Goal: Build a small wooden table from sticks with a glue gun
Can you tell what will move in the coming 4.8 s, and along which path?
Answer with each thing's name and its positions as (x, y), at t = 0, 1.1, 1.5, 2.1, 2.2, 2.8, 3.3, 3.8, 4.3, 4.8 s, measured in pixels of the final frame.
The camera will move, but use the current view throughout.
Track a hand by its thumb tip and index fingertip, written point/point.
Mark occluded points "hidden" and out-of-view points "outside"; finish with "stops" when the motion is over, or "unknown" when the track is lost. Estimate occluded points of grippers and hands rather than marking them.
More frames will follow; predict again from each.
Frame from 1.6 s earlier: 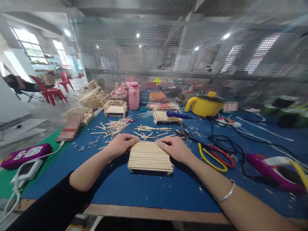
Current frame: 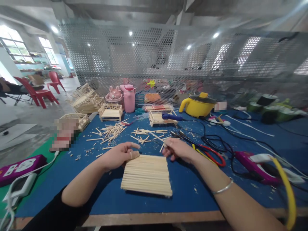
single wooden stick: (159, 138) (153, 147) stops
bundle of chopsticks in red-printed sleeves: (158, 108) (152, 106) (155, 101) (139, 99) (133, 108) (124, 108) (124, 103) (130, 112) (135, 114) (148, 78)
clear plastic bag: (158, 108) (152, 107) (155, 101) (140, 98) (134, 106) (121, 99) (116, 89) (113, 98) (91, 83) (99, 91)
chopstick pair in red-printed sleeve: hidden hidden hidden hidden hidden hidden hidden hidden (114, 92) (112, 107)
bare wooden chopstick pair: hidden hidden hidden hidden hidden hidden (115, 63) (99, 77) (92, 67) (99, 83)
right hand: (164, 138)/(164, 145) (151, 106)/(151, 104) (156, 98)/(156, 96) (142, 86)/(142, 90) (135, 92)/(135, 96) (133, 128)/(130, 113) (121, 124)/(131, 97) (132, 130)/(129, 114) (131, 123)/(133, 118) (154, 86)/(152, 79)

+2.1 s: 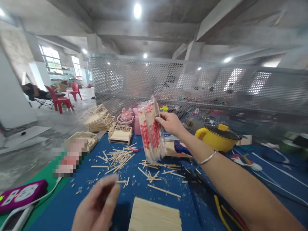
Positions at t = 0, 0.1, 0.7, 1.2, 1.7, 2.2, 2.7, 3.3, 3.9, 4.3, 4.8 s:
bundle of chopsticks in red-printed sleeves: (152, 131) (145, 141) (136, 143) (137, 140) (142, 149) (147, 151) (163, 109) (158, 139) stops
clear plastic bag: (152, 128) (145, 138) (133, 130) (130, 121) (125, 129) (107, 114) (112, 119) (121, 126) (128, 138) (115, 134) (109, 148)
chopstick pair in red-printed sleeve: hidden hidden hidden hidden hidden (128, 128) (123, 139) (129, 148) (133, 152) (133, 152) (141, 172)
bare wooden chopstick pair: hidden hidden hidden (133, 101) (116, 110) (110, 100) (114, 112) (122, 120) (125, 127) (115, 126) (106, 142)
right hand: (157, 118)/(155, 121) (149, 125)/(148, 128) (142, 166)/(140, 145) (130, 162)/(143, 127) (142, 169)/(139, 145) (141, 160)/(143, 153) (168, 117)/(166, 109) (141, 136)/(138, 134) (144, 143)/(140, 140) (147, 155)/(148, 161) (141, 162)/(148, 168)

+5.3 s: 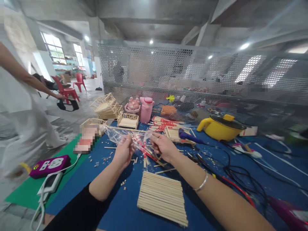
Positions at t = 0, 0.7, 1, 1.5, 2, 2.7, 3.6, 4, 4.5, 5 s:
clear plastic bag: (129, 138) (133, 142) (136, 143) (140, 146) (142, 147) (141, 144) (142, 136) (142, 133) (142, 132) (141, 126)
bare wooden chopstick pair: (126, 129) (128, 133) (130, 134) (133, 140) (131, 145) (136, 139) (140, 134) (141, 132) (142, 131) (143, 130)
left hand: (132, 132)/(130, 138) (140, 139)/(136, 139) (141, 141)/(138, 140) (146, 144)/(143, 141) (146, 145)/(146, 143) (139, 143)/(143, 145) (134, 130)/(134, 132) (139, 123)/(138, 131) (132, 117)/(137, 124) (126, 121)/(126, 128)
right hand: (147, 137)/(148, 138) (149, 137)/(149, 142) (152, 140)/(149, 142) (150, 146)/(151, 142) (156, 144)/(157, 145) (142, 151)/(143, 143) (146, 141)/(148, 140) (151, 138)/(145, 135) (147, 135)/(145, 134) (159, 135)/(161, 135)

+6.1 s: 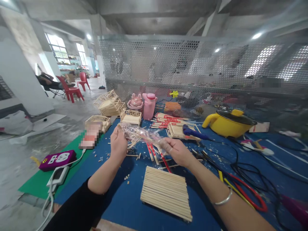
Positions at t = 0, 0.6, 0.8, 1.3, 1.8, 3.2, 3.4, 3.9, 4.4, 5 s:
clear plastic bag: (143, 136) (154, 130) (142, 131) (144, 138) (153, 139) (155, 137) (160, 138) (153, 133) (159, 145) (157, 142)
bare wooden chopstick pair: (143, 135) (153, 130) (145, 132) (148, 138) (154, 139) (153, 139) (156, 144) (149, 137) (150, 142) (152, 143)
left hand: (125, 122)/(127, 130) (129, 132)/(128, 132) (148, 140)/(147, 137) (135, 133)/(141, 136) (146, 136)/(144, 135) (157, 145)/(155, 144) (161, 150)/(159, 148) (164, 151)/(160, 148) (138, 127)/(138, 130) (137, 129)/(141, 132)
right hand: (160, 140)/(162, 149) (164, 139)/(159, 135) (163, 143)/(155, 137) (164, 143)/(159, 141) (165, 147)/(162, 137) (170, 155)/(168, 150) (171, 154)/(169, 148) (162, 161)/(165, 153) (172, 160)/(170, 154) (172, 155)/(170, 160)

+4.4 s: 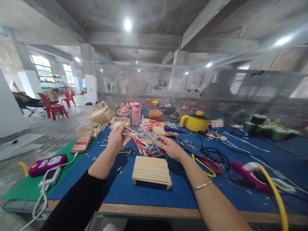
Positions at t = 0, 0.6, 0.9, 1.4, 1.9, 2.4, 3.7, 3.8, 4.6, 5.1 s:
clear plastic bag: (144, 135) (142, 132) (146, 134) (152, 120) (148, 128) (150, 127) (152, 131) (152, 130) (150, 129) (142, 134)
bare wooden chopstick pair: (137, 133) (139, 133) (141, 135) (146, 119) (142, 130) (142, 133) (144, 134) (144, 133) (144, 132) (142, 136)
left hand: (128, 122)/(127, 125) (127, 125)/(130, 126) (130, 126)/(134, 127) (142, 124)/(142, 124) (135, 118)/(136, 121) (137, 125)/(137, 124) (135, 125)/(135, 128) (137, 126)/(137, 128) (136, 124)/(136, 125) (143, 131)/(142, 129)
right hand: (155, 144)/(154, 142) (154, 140)/(154, 145) (157, 141)/(161, 148) (155, 129)/(154, 136) (151, 136)/(153, 143) (154, 135)/(158, 142) (155, 134)/(155, 139) (155, 134)/(154, 138) unknown

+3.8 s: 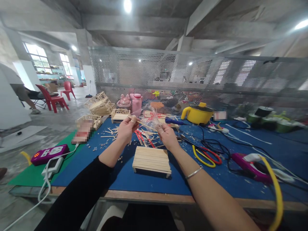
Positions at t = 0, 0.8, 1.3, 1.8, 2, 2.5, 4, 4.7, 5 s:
clear plastic bag: (153, 121) (151, 120) (143, 125) (141, 124) (143, 125) (148, 122) (149, 122) (131, 121) (108, 121)
bare wooden chopstick pair: (144, 124) (144, 123) (143, 127) (140, 125) (140, 128) (144, 122) (152, 116) (149, 122) (165, 119)
left hand: (138, 116)/(137, 119) (136, 115)/(136, 116) (144, 122)/(142, 120) (138, 124)/(135, 119) (141, 125)/(140, 121) (141, 123)/(143, 126) (138, 128)/(142, 127) (122, 119)/(119, 117) (113, 118)/(110, 117)

